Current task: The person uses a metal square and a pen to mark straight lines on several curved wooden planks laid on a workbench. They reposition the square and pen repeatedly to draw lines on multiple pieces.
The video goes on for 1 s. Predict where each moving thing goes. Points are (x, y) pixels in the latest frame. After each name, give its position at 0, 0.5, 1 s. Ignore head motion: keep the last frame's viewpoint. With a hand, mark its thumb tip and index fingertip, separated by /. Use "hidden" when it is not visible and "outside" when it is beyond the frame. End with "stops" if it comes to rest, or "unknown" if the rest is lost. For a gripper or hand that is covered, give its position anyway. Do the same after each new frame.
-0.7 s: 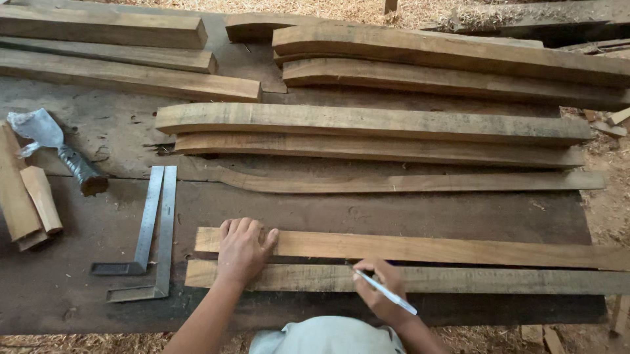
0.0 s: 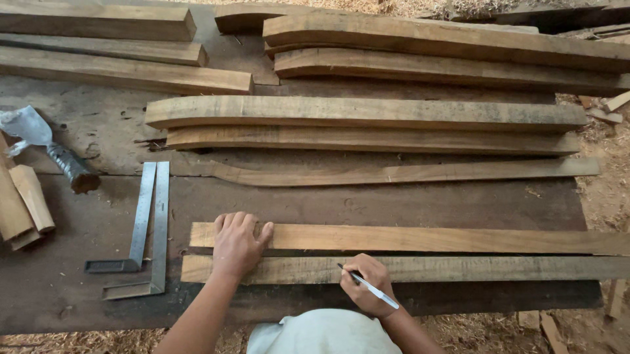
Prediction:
white pen: (371, 287) (371, 287) (414, 288)
right hand: (346, 273)/(350, 269) (345, 273)/(349, 269) (397, 251)/(397, 238)

